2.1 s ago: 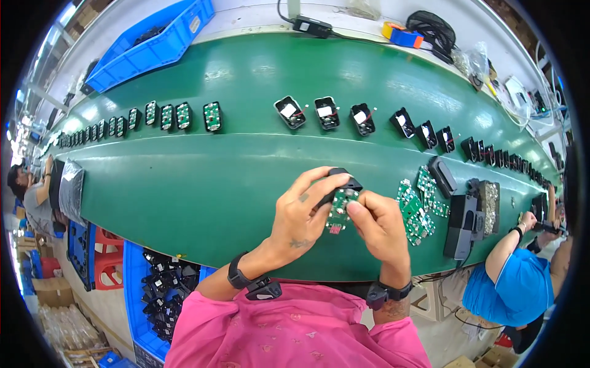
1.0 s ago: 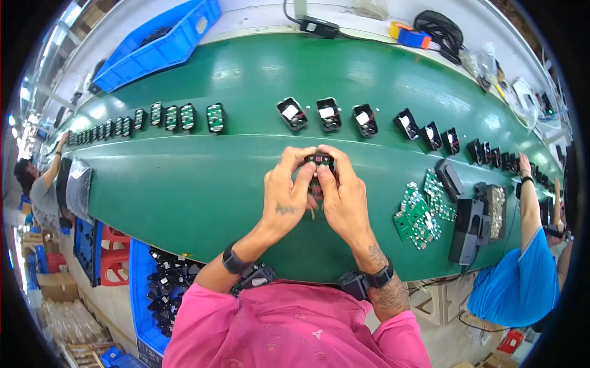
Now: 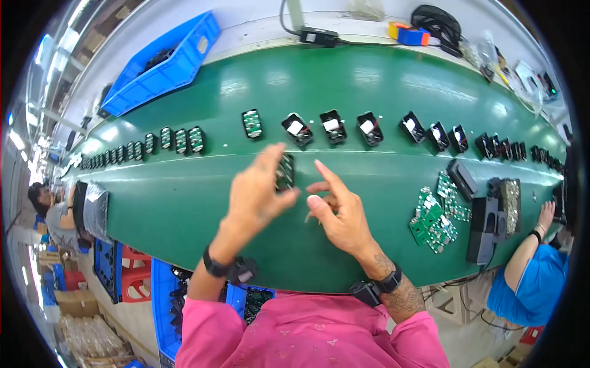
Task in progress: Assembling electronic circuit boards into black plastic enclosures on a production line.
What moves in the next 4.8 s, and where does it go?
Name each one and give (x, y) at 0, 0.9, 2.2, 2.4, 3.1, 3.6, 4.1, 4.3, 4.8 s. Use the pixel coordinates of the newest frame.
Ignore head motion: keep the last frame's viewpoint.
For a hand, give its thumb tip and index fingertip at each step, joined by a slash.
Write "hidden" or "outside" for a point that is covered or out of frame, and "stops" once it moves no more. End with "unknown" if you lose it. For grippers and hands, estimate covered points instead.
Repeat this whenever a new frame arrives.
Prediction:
black enclosure with fitted circuit board: (285, 172) (327, 196) (219, 141) stops
black plastic enclosure: (297, 129) (297, 129) (357, 238) (363, 239) (374, 219) (379, 226) (370, 220) stops
green circuit board: hidden hidden (405, 214) (387, 221) (373, 231) (374, 238) stops
left hand: (290, 187)/(278, 144) (313, 191)/(314, 173) (364, 242)/(360, 216) (375, 246)/(367, 225) (374, 238)/(372, 199) (379, 244)/(377, 208) (364, 242)/(366, 202) (365, 243)/(367, 203) (363, 242)/(371, 209)
right hand: (314, 200)/(315, 174) (337, 199)/(340, 170) (409, 223)/(416, 218) (391, 233)/(397, 224) (391, 236)/(394, 224) (385, 233)/(385, 231) (377, 244)/(381, 243) stops

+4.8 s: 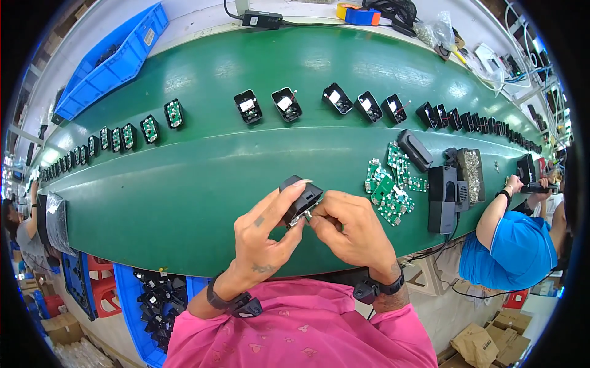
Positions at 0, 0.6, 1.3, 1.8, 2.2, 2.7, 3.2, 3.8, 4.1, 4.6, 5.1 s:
black plastic enclosure: (301, 198) (300, 199) (306, 201) (301, 189) (301, 194) (311, 189) (307, 186) (315, 186) (318, 182) (328, 184) (208, 111)
green circuit board: (302, 214) (304, 215) (309, 217) (305, 202) (313, 202) (316, 212) (308, 191) (315, 190) (318, 186) (246, 136) (209, 110)
left hand: (297, 219)/(298, 181) (297, 219)/(298, 180) (304, 224)/(303, 179) (302, 210)/(296, 169) (308, 217)/(311, 172) (305, 201)/(320, 174) (301, 197)/(305, 165) (306, 180)/(307, 162) (308, 177)/(309, 161) (312, 194)/(313, 175) (202, 104)/(200, 94)
right hand: (317, 220)/(321, 219) (314, 220)/(318, 219) (319, 224)/(322, 222) (318, 210)/(321, 208) (334, 195)/(336, 195) (322, 205)/(332, 216) (316, 191)/(323, 195) (317, 185)/(316, 157) (319, 179)/(317, 156) (321, 192)/(325, 169) (384, 190)/(401, 167)

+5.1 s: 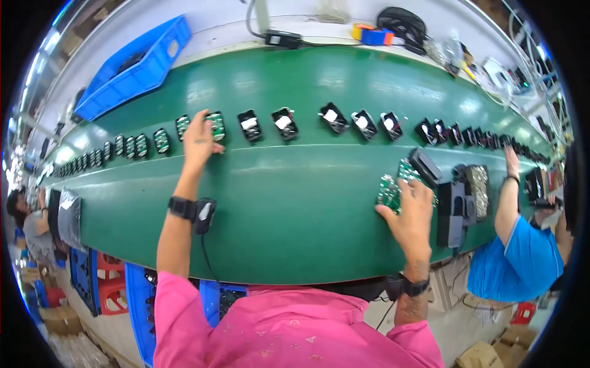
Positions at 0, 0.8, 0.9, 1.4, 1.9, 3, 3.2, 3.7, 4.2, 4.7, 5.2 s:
black plastic enclosure: (250, 125) (327, 224) (335, 230) (331, 211) (342, 219) (353, 212) (350, 202) (357, 209) (359, 206) (353, 196) (361, 195)
green circuit board: hidden (364, 200) (354, 204) (337, 216) (347, 216) (347, 223) (351, 219) (355, 226) (354, 225) (364, 198) (368, 197)
left hand: (211, 121)/(210, 111) (336, 225)/(332, 209) (352, 235)/(342, 219) (344, 230)/(333, 193) (344, 234)/(344, 198) (354, 229)/(351, 196) (347, 226)/(340, 184) (346, 234)/(359, 189) (343, 230)/(362, 193) (356, 210)/(355, 169) (360, 212)/(366, 173)
right hand: (385, 209)/(403, 186) (376, 203)/(381, 192) (366, 209)/(371, 194) (353, 231)/(350, 221) (360, 228)/(358, 220) (354, 228)/(353, 225) (359, 231)/(361, 231) (363, 235)/(367, 233) (362, 231)/(365, 230) (375, 202)/(373, 198) (374, 196)/(371, 203)

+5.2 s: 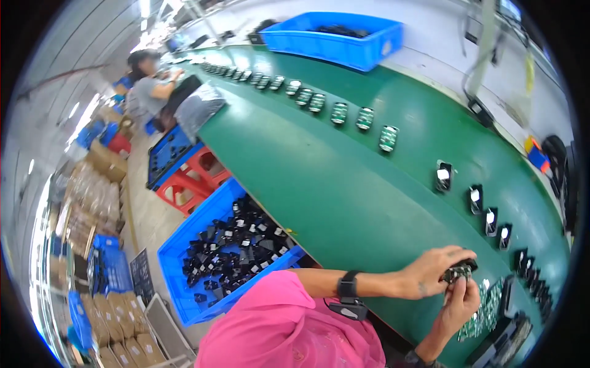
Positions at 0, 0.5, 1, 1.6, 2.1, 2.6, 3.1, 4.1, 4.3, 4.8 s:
black plastic enclosure: (459, 268) (458, 264) (456, 265) (451, 260) (443, 256) (407, 156) (415, 162) stops
green circuit board: (459, 273) (447, 278) (452, 271) (449, 263) (440, 258) (408, 156) (415, 161) stops
black plastic enclosure: (443, 177) (443, 177) (443, 177) (443, 177) (443, 177) (443, 177) (444, 179) (447, 264) (453, 272) (449, 279)
green circuit board: hidden hidden hidden hidden hidden hidden (485, 301) (439, 280) stops
left hand: (447, 281)/(473, 254) (440, 267)/(463, 252) (446, 267)/(461, 249) (445, 256)/(451, 246) (435, 252)/(443, 240) (404, 151)/(404, 142) (438, 193)/(443, 158) (430, 282)/(445, 275) (434, 291)/(453, 259) (439, 286)/(448, 260)
right hand: (463, 276)/(457, 280) (450, 279)/(444, 287) (454, 273)/(450, 287) (450, 262)/(455, 246) (439, 256)/(449, 242) (474, 302)/(486, 296) (479, 300)/(489, 298) (451, 280)/(451, 279) (450, 280)/(451, 280) (445, 282)/(454, 274)

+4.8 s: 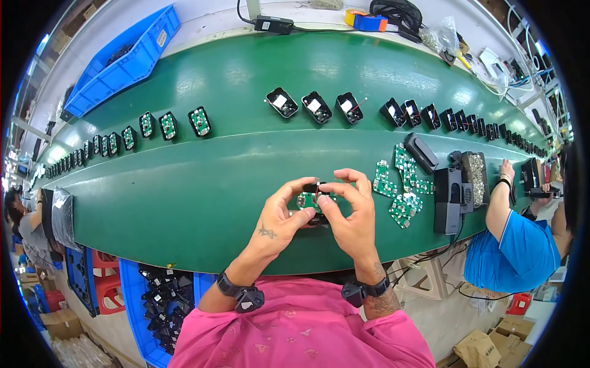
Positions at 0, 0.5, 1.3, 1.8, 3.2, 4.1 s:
black plastic enclosure: (313, 200) (316, 187) (320, 188) (312, 187) (319, 184) (321, 182)
green circuit board: (313, 201) (314, 199) (321, 203) (315, 199) (319, 196) (320, 189)
left hand: (316, 210)/(310, 177) (319, 210)/(311, 173) (312, 213)/(315, 172) (307, 205)/(306, 170) (309, 197)/(317, 165) (316, 183)/(316, 166)
right hand: (323, 200)/(327, 186) (326, 200)/(327, 194) (328, 212)/(332, 214) (321, 209)/(324, 208) (326, 196)/(333, 205) (326, 191)/(340, 209)

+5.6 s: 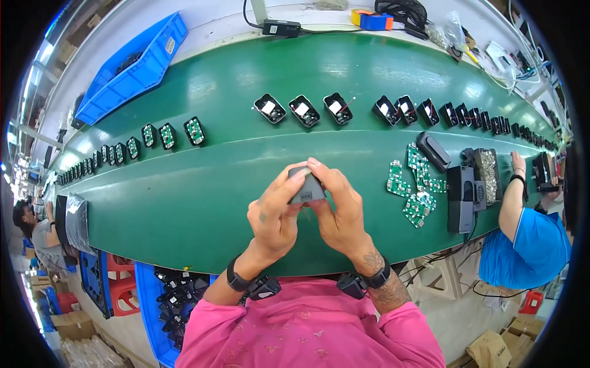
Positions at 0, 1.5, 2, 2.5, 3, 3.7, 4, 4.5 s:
black plastic enclosure: (306, 185) (234, 115) stops
black plastic enclosure: (270, 109) (332, 188) (333, 194) (343, 198) (341, 196) (340, 209) (346, 205) (341, 196)
green circuit board: hidden (339, 215) (339, 216) (348, 215) (347, 211) (352, 191) (355, 187) (355, 193)
left hand: (296, 191)/(292, 170) (336, 217)/(322, 132) (335, 219)/(312, 145) (340, 223)/(326, 149) (345, 224)/(350, 183) (345, 203)/(348, 204) (351, 202)/(353, 203) (343, 199)/(347, 194)
right hand: (309, 195)/(310, 160) (339, 230)/(345, 218) (336, 227)/(340, 220) (344, 221)/(343, 209) (350, 219)/(348, 207) (359, 200)/(358, 186) (368, 191)/(373, 187) (370, 185)/(369, 186)

